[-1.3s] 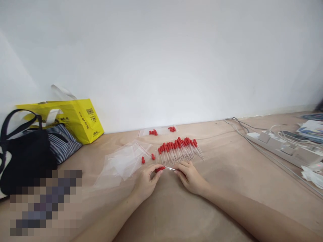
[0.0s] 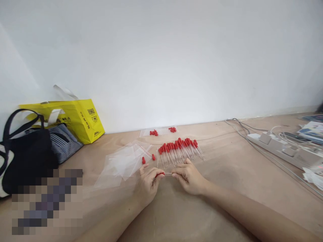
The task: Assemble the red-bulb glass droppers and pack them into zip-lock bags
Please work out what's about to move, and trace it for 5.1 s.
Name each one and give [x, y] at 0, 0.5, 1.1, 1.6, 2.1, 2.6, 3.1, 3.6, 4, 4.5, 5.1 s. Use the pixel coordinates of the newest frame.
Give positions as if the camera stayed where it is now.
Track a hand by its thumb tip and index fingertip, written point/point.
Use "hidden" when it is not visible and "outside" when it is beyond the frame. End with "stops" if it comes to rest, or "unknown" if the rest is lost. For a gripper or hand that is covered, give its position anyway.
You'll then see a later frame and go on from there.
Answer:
glass dropper tube: [171, 173] [171, 176] [171, 175] [176, 155] hidden hidden hidden hidden hidden hidden hidden
red rubber bulb: [144, 161] [144, 161] [144, 161] [144, 161] [142, 162] [142, 161] [144, 161] [155, 170] [157, 170] stops
glass dropper tube: [157, 159] [157, 159] [157, 159] [157, 159] [157, 159] [158, 161] [160, 164] [170, 174] [172, 168] [169, 171] [168, 168]
left hand: [162, 174]/[164, 177] [164, 175]/[165, 178] [166, 177]/[166, 177] [150, 166]/[148, 158] [146, 163]/[145, 162] [142, 162]/[142, 161] [144, 162]/[146, 158] [155, 171]/[157, 172] [157, 171]/[161, 169] [160, 171]/[162, 171] [160, 170]/[162, 169]
right hand: [175, 174]/[173, 179] [177, 177]/[172, 179] [174, 175]/[171, 176] [177, 156]/[176, 152] [170, 151]/[169, 152] [158, 161]/[160, 161] [169, 166]/[169, 164] [177, 176]/[179, 171] [177, 167]/[178, 170] [173, 171]/[172, 174] [175, 170]/[169, 169]

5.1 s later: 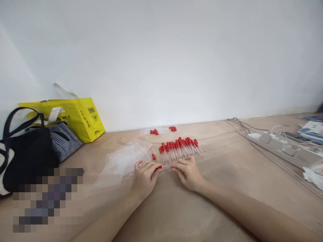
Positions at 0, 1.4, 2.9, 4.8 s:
red rubber bulb: [159, 167] [163, 172] [163, 173] [159, 150]
glass dropper tube: [169, 167] [170, 171] [169, 172] [163, 159]
left hand: [160, 168]/[162, 168] [165, 173]/[166, 173] [164, 171]/[165, 174] [155, 155]/[152, 151]
right hand: [175, 168]/[169, 168] [173, 171]/[171, 172] [176, 171]/[170, 174] [185, 165]/[186, 168]

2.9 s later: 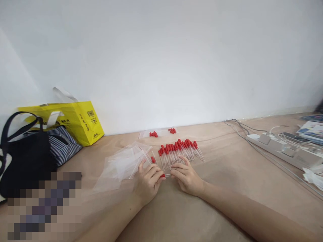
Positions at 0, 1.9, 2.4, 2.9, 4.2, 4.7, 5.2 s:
red rubber bulb: [163, 175] [158, 153] stops
glass dropper tube: [169, 175] [163, 162] stops
red rubber bulb: [153, 159] hidden [155, 157] [166, 174] [164, 174] [166, 175] [167, 174]
glass dropper tube: hidden hidden [160, 166] [177, 171] [171, 173] stops
left hand: [164, 174]/[164, 177] [155, 157]/[152, 153] [154, 159]/[157, 159] [168, 171]/[170, 171] [164, 173]/[166, 175] stops
right hand: [176, 174]/[170, 176] [185, 168]/[186, 171] [181, 168]/[180, 171] [176, 162]/[175, 168] [177, 175]/[171, 174] [175, 175]/[171, 177] [172, 175]/[169, 176]

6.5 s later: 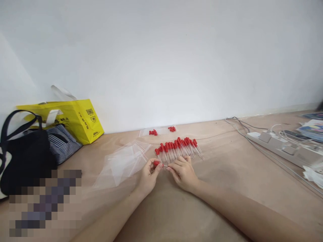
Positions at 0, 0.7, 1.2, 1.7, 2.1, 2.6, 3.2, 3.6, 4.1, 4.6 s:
red rubber bulb: [157, 163] [155, 151] [150, 153] stops
glass dropper tube: [166, 167] [156, 162] [154, 163] stops
clear zip-lock bag: [120, 168] [120, 168] [120, 168] [118, 166] [120, 164] [158, 188] [155, 190] [154, 191] [154, 188] [156, 187]
left hand: [163, 164]/[160, 163] [156, 149]/[156, 149] [152, 149]/[152, 148] [132, 171]/[129, 172] [131, 169]/[129, 173] [168, 202]/[165, 187] [169, 203]/[168, 182] [169, 203]/[169, 180] [167, 204]/[168, 176] [164, 197]/[165, 173]
right hand: [168, 168]/[168, 170] [176, 165]/[174, 165] [178, 167]/[176, 168] [183, 169]/[181, 171] [183, 168]/[181, 171] [178, 183]/[175, 181] [178, 188]/[172, 190] [180, 210]/[166, 192] [182, 216]/[163, 192] [183, 214]/[171, 198]

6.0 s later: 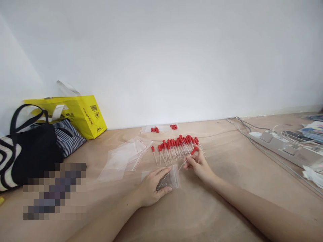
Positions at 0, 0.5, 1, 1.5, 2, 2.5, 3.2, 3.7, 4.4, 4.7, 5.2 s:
clear zip-lock bag: [161, 179] [163, 179] [169, 177] stops
red-bulb glass dropper: [189, 158] [182, 171] [174, 179] [170, 181] stops
red-bulb glass dropper: hidden hidden hidden hidden hidden [185, 145] [192, 164] [183, 172] [167, 179] stops
left hand: [170, 188]/[173, 169] [171, 189]/[172, 169] [179, 191]/[176, 167] [162, 194]/[166, 176] stops
right hand: [187, 156]/[192, 146] [182, 174]/[186, 170] [183, 178]/[181, 174] [180, 178]/[179, 177] [183, 140]/[185, 140] [181, 136]/[182, 138] [195, 156]/[197, 155] [188, 169]/[190, 166] [179, 177]/[184, 179] [185, 145]/[186, 147] [182, 135]/[183, 137]

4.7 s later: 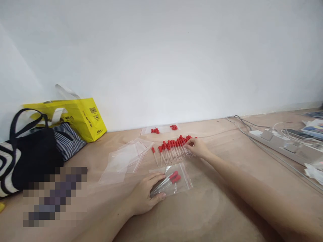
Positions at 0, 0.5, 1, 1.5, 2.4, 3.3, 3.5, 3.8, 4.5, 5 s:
red-bulb glass dropper: hidden [188, 143] [195, 155] [188, 169] [169, 183] [169, 183] [169, 183] [169, 183] [169, 183] hidden
red-bulb glass dropper: hidden hidden hidden hidden hidden [177, 146] [193, 146] [196, 160] [179, 174] [171, 178]
right hand: [186, 146]/[186, 147] [182, 136]/[184, 137] [198, 139]/[197, 137] [195, 158]/[195, 158] [184, 177]/[184, 178] [177, 134]/[178, 137] [195, 134]/[195, 139] [204, 148]/[203, 153] [187, 167]/[187, 167] [179, 170]/[182, 166]

